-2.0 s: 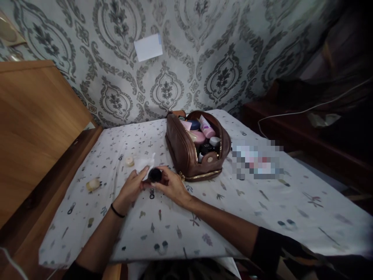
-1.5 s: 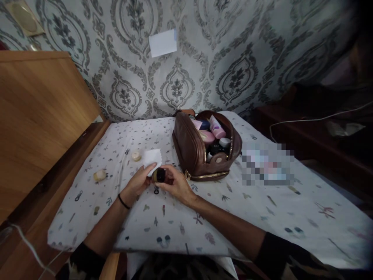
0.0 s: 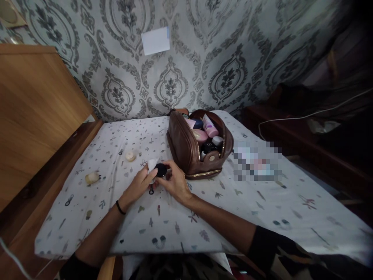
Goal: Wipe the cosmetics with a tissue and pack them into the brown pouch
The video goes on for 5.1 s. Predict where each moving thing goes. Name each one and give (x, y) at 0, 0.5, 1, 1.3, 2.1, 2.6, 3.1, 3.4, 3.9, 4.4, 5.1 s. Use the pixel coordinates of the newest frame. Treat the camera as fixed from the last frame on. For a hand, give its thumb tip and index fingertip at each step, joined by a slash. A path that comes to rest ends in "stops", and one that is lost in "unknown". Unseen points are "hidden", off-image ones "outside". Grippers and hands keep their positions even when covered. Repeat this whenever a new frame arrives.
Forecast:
white tissue: (152, 166) (158, 173) (155, 167) (152, 167) (155, 167) (152, 169) (150, 169) (150, 169) (150, 167) (141, 167) (148, 171)
small jar with black lid: (161, 170) (164, 175) (163, 168) (159, 170) (163, 170) (160, 171) (156, 172) (159, 168) (156, 168) (158, 175) (217, 134)
left hand: (160, 170)/(159, 172) (160, 176)/(162, 173) (161, 176)/(159, 164) (161, 175)/(155, 159) (160, 176)/(157, 162) (155, 172)/(156, 162) (158, 174)/(156, 163) (155, 168)/(156, 161) (158, 173)/(156, 162) (147, 163)/(146, 163) (154, 167)/(150, 168)
right hand: (156, 176)/(160, 166) (156, 177)/(159, 171) (155, 171)/(157, 160) (162, 165)/(155, 162) (157, 168)/(160, 168) (159, 169)/(159, 166) (157, 167)/(158, 167) (158, 168)/(157, 163) (159, 168)/(157, 170) (154, 183)/(159, 171) (213, 141)/(216, 128)

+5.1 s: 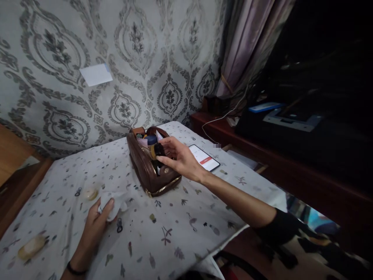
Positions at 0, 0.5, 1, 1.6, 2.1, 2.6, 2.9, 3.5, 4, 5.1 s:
white tissue: (111, 205) (114, 206) (116, 206) (117, 205) (119, 206) (119, 207) (121, 209) (106, 204) (55, 204) (68, 208)
small jar with black lid: (157, 151) (150, 151) (154, 152) (153, 158) stops
pale bottle with yellow cap: (32, 248) (32, 248) (32, 248) (32, 248) (32, 248) (32, 248) (32, 248) (32, 248) (32, 248) (68, 227)
left hand: (115, 198)/(114, 200) (121, 200)/(120, 200) (123, 202)/(123, 204) (122, 203)/(124, 198) (124, 204)/(126, 198) (124, 204)/(127, 199) (126, 204)/(129, 200) (98, 194)/(104, 206) (57, 200)/(62, 195) (69, 201)/(67, 204)
right hand: (156, 158)/(158, 145) (150, 157)/(147, 145) (155, 158)/(151, 148) (156, 162)/(148, 154) (155, 162)/(150, 159) (158, 161)/(150, 158) (155, 155)/(153, 157) (114, 214)/(135, 213) (103, 221)/(117, 225) (103, 221)/(107, 223)

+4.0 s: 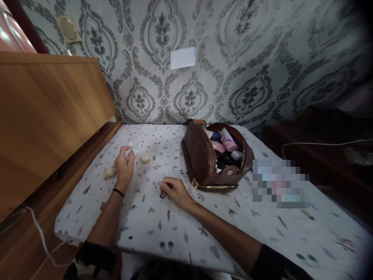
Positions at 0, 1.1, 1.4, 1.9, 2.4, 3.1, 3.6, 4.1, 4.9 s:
white tissue: (129, 153) (136, 160) (165, 167) (168, 171) (167, 168) (169, 173) (159, 171) (163, 179) hidden
pale bottle with yellow cap: (110, 172) (133, 173) (166, 184) (171, 179) (167, 179) (175, 173) (167, 179) (170, 177) (166, 175)
left hand: (132, 151)/(133, 149) (139, 156)/(134, 157) (171, 166)/(165, 165) (170, 172)/(163, 168) (167, 164)/(164, 167) (175, 177)/(173, 165) (168, 165)/(165, 175) (172, 167)/(170, 174) unknown
right hand: (157, 183)/(163, 193) (157, 183)/(156, 186) (173, 179)/(161, 181) (174, 175)/(172, 173) (172, 180)/(167, 172) (170, 180)/(173, 162) (165, 184)/(167, 164) (166, 182)/(166, 168) (164, 182)/(166, 170)

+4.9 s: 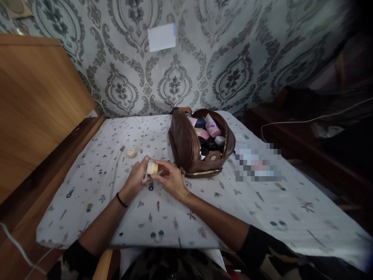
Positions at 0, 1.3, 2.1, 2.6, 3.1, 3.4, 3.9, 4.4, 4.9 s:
white tissue: hidden (154, 162) (150, 168) (151, 167) (150, 170) (151, 169) (149, 171) (154, 168) (153, 175)
pale bottle with yellow cap: (152, 168) (160, 163) (158, 164) (158, 165) (157, 165) (158, 165) (158, 165) (158, 175) (201, 117)
right hand: (150, 175)/(151, 162) (156, 168)/(160, 161) (156, 168)/(157, 157) (156, 166)/(159, 169) (153, 170)/(155, 163) (153, 169)/(159, 167) (154, 170)/(159, 163) (153, 179)/(154, 171) (193, 126)/(197, 114)

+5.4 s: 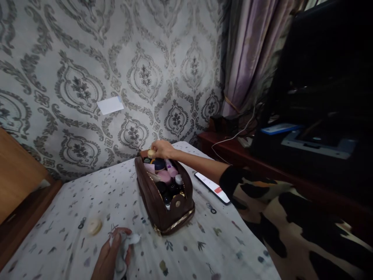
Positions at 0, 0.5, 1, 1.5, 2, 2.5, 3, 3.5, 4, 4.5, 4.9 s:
white tissue: (125, 249) (126, 250) (126, 250) (126, 251) (126, 252) (111, 251) (83, 225) (92, 232) (112, 245) (103, 239) (114, 239)
small round cream jar: (94, 226) (94, 226) (94, 226) (94, 226) (94, 226) (94, 226) (103, 232) (113, 239) (125, 247) (120, 241) (126, 232)
left hand: (121, 228)/(130, 236) (124, 230)/(132, 237) (124, 229)/(132, 236) (124, 230)/(133, 237) (125, 231)/(133, 238) (111, 229)/(122, 233) (86, 222)/(87, 216) (98, 226)/(99, 219) (118, 238)/(117, 243) (110, 227)/(113, 233) (117, 237)/(118, 223)
right hand: (151, 157)/(152, 153) (152, 161)/(152, 159) (152, 161)/(152, 159) (154, 158)/(152, 158) (154, 157)/(148, 154) (135, 159)/(144, 164) (98, 265)/(117, 275) (118, 247)/(118, 245) (122, 241)/(118, 254) (118, 247)/(122, 228) (124, 233)/(126, 235)

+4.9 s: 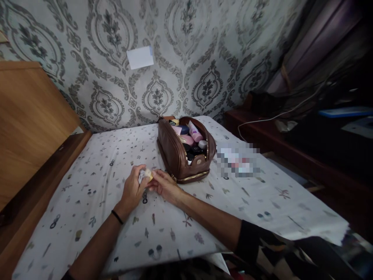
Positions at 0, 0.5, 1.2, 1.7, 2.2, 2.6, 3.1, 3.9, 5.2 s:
white tissue: (142, 176) (138, 176) (146, 180) (143, 180) (142, 182) (139, 183) (143, 186) (138, 184) (145, 184)
left hand: (145, 175)/(144, 167) (140, 171)/(138, 168) (149, 175)/(150, 176) (147, 174)/(145, 173) (144, 172)/(145, 177) (140, 171)/(142, 170) (146, 175)/(148, 170) (140, 171)/(141, 173) (148, 176)/(150, 172)
right hand: (152, 171)/(151, 176) (150, 174)/(152, 174) (147, 182)/(149, 174) (147, 181)/(148, 172) (145, 186)/(146, 174) (141, 189)/(145, 178) (144, 184)/(148, 177) (142, 187)/(144, 176) (146, 191)/(148, 183)

